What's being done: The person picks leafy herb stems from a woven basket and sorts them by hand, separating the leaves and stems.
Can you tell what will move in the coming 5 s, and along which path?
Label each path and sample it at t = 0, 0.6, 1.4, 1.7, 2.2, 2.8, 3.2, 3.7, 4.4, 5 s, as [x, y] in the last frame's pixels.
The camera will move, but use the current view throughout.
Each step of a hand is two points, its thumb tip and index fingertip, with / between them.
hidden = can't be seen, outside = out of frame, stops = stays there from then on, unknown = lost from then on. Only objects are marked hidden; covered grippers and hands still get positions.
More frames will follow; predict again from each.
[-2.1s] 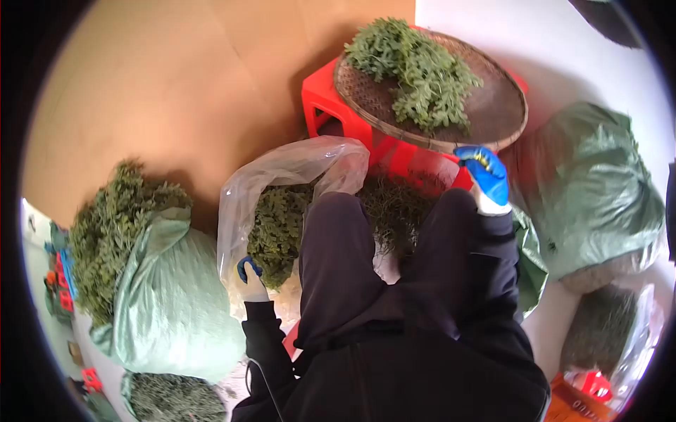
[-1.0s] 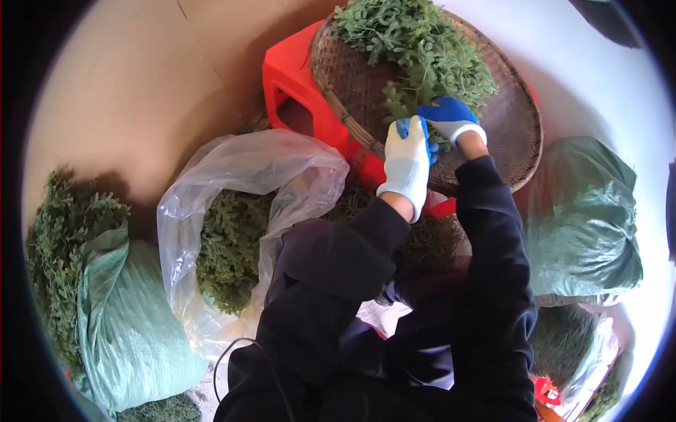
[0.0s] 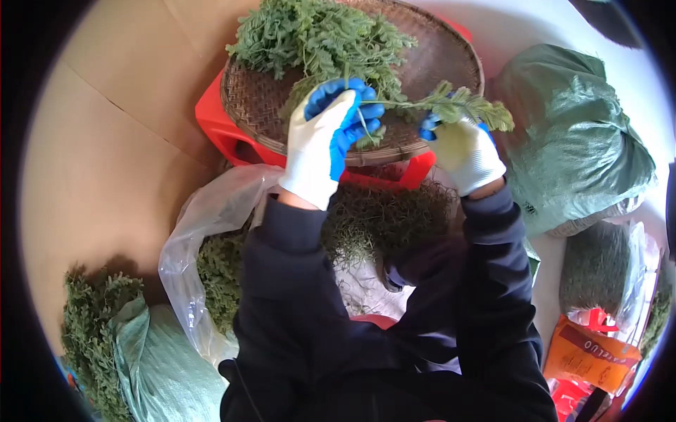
leafy herb stem: [391, 103] [296, 165] [320, 180] [320, 178] [336, 151] [340, 192] [326, 177] [370, 209] [359, 201] [266, 117]
left hand: [347, 95]/[355, 84] [240, 144]/[268, 166] [315, 172]/[315, 133] [258, 122]/[336, 114] [300, 125]/[344, 106] [314, 124]/[309, 111] [312, 126]/[327, 115] [361, 160]/[381, 167] [352, 156]/[382, 170] [242, 114]/[258, 106]
right hand: [438, 123]/[428, 118] [400, 149]/[381, 148] [378, 142]/[371, 142] [384, 144]/[383, 128] [336, 186]/[345, 143] [345, 204]/[336, 175] [512, 209]/[519, 190] [494, 262]/[498, 250] [365, 249]/[372, 172] [401, 340]/[382, 340]

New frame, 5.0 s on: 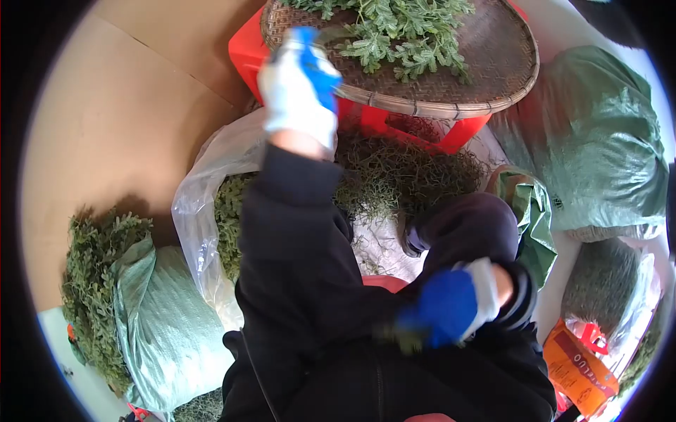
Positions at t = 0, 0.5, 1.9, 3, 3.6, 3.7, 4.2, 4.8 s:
leafy herb stem: hidden hidden hidden [380, 21] [468, 119] [482, 130] [450, 139] [460, 143]
handful of herb leaves: [401, 335] [480, 170] [473, 163] hidden hidden hidden hidden hidden
left hand: [295, 35]/[314, 30] [434, 148]/[464, 180] [467, 189]/[455, 172] [392, 50]/[372, 27] [414, 60]/[438, 61] [426, 60]/[464, 76] [446, 107]/[450, 105] [457, 129]/[456, 159]
right hand: [434, 310]/[416, 308] [469, 176]/[471, 148] [482, 194]/[476, 165] [398, 241]/[389, 213] [483, 162]/[477, 129] [476, 176]/[480, 137] [480, 173]/[479, 151] [550, 161]/[537, 148]

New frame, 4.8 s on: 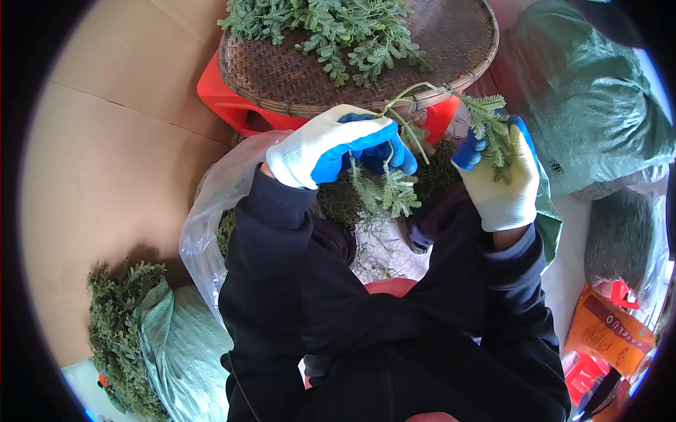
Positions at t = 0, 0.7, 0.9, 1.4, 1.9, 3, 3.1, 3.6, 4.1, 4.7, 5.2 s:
leafy herb stem: [407, 137] [388, 133] [390, 149] [405, 181] [392, 159] [319, 100] [332, 105] [377, 130] [436, 167] [432, 146] [258, 64]
left hand: [392, 126]/[405, 155] [385, 128]/[388, 181] [405, 130]/[404, 182] [410, 181]/[396, 214] [395, 102]/[397, 142] [269, 59]/[297, 64] [282, 59]/[313, 68] [355, 74]/[399, 96] [446, 134]/[474, 138] [434, 122]/[455, 112] [242, 65]/[256, 57]
right hand: [516, 129]/[498, 118] [466, 149]/[468, 98] [439, 153]/[414, 122] [416, 175]/[411, 147] [421, 155]/[400, 141] [512, 177]/[510, 156] [546, 183]/[548, 166] [529, 227]/[544, 217] [414, 222]/[416, 136] [398, 191]/[411, 145] [377, 288]/[366, 277]

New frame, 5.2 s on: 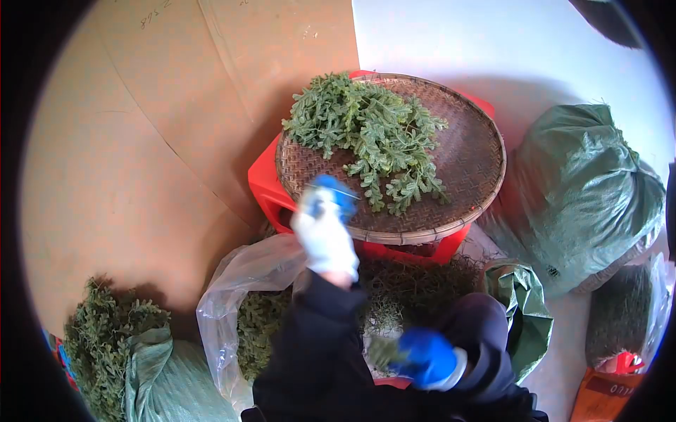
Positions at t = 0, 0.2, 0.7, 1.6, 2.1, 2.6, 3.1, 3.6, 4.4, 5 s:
leafy herb stem: hidden hidden hidden hidden [395, 189] [407, 172] [397, 194] [426, 247] [407, 239] [401, 237]
handful of herb leaves: [386, 353] [453, 301] [461, 290] hidden hidden hidden hidden hidden hidden hidden
left hand: [320, 190]/[332, 188] [411, 273]/[412, 265] [427, 305]/[428, 301] [283, 285]/[271, 265] [373, 209]/[364, 184] [400, 178]/[396, 170] [373, 200]/[387, 196] [401, 221]/[410, 212] [387, 213]/[368, 177] [392, 222]/[371, 174]
right hand: [396, 370]/[389, 360] [436, 332]/[436, 312] [453, 307]/[453, 291] [425, 324]/[424, 289] [397, 337]/[389, 325] [399, 332]/[391, 321] [459, 269]/[434, 251] [454, 228]/[442, 193] [434, 257]/[429, 221] [436, 255]/[443, 215]

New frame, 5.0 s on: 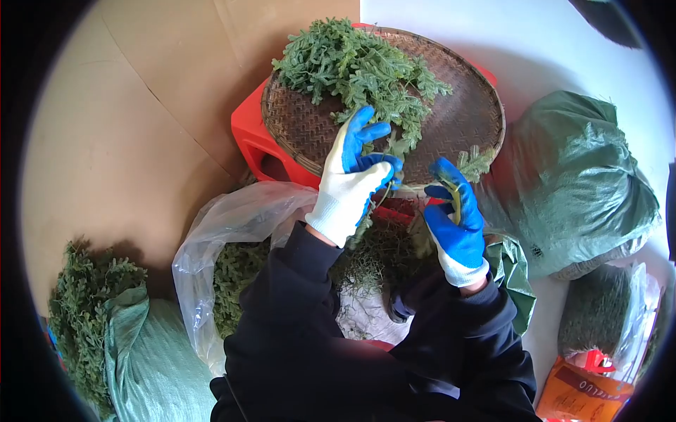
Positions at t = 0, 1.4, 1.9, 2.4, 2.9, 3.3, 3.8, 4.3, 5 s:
leafy herb stem: [396, 185] [410, 198] [415, 226] [421, 210] [416, 229] [378, 152] [399, 189] [408, 253] [367, 268]
left hand: [389, 166]/[369, 112] [400, 179]/[404, 175] [407, 192]/[399, 180] [414, 211]/[403, 181] [395, 180]/[384, 187] [345, 145]/[339, 155] [392, 172]/[387, 194] [419, 209]/[361, 244] [369, 184]/[338, 224]
right hand: [432, 210]/[444, 166] [438, 213]/[438, 200] [426, 225]/[420, 204] [431, 226]/[427, 212] [411, 272]/[402, 275] [432, 342]/[420, 341] [492, 306]/[506, 303] [469, 282]/[500, 228] [399, 349]/[381, 339]

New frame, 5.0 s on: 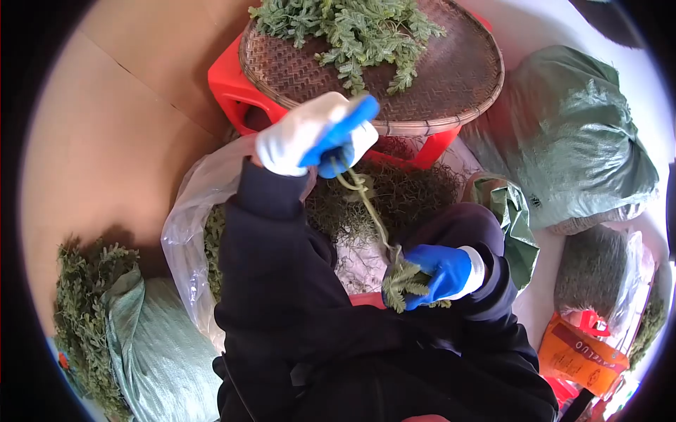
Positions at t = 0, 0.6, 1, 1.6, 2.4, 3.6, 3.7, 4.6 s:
leafy herb stem: hidden hidden hidden hidden [349, 49] [376, 112] [372, 101] [389, 109]
handful of herb leaves: [407, 283] [491, 252] [458, 181] hidden hidden hidden hidden hidden
left hand: [369, 105]/[332, 159] [410, 202]/[404, 184] [454, 227]/[472, 160] [217, 240]/[191, 215] [355, 72]/[359, 67] [373, 51]/[390, 58] [365, 51]/[382, 53] [319, 21]/[394, 44]
right hand: [410, 305]/[388, 295] [496, 279]/[460, 261] [461, 198]/[456, 178] [459, 197]/[433, 166] [386, 253]/[374, 239] [359, 204]/[351, 166] [365, 209]/[363, 170] [448, 116]/[433, 108]

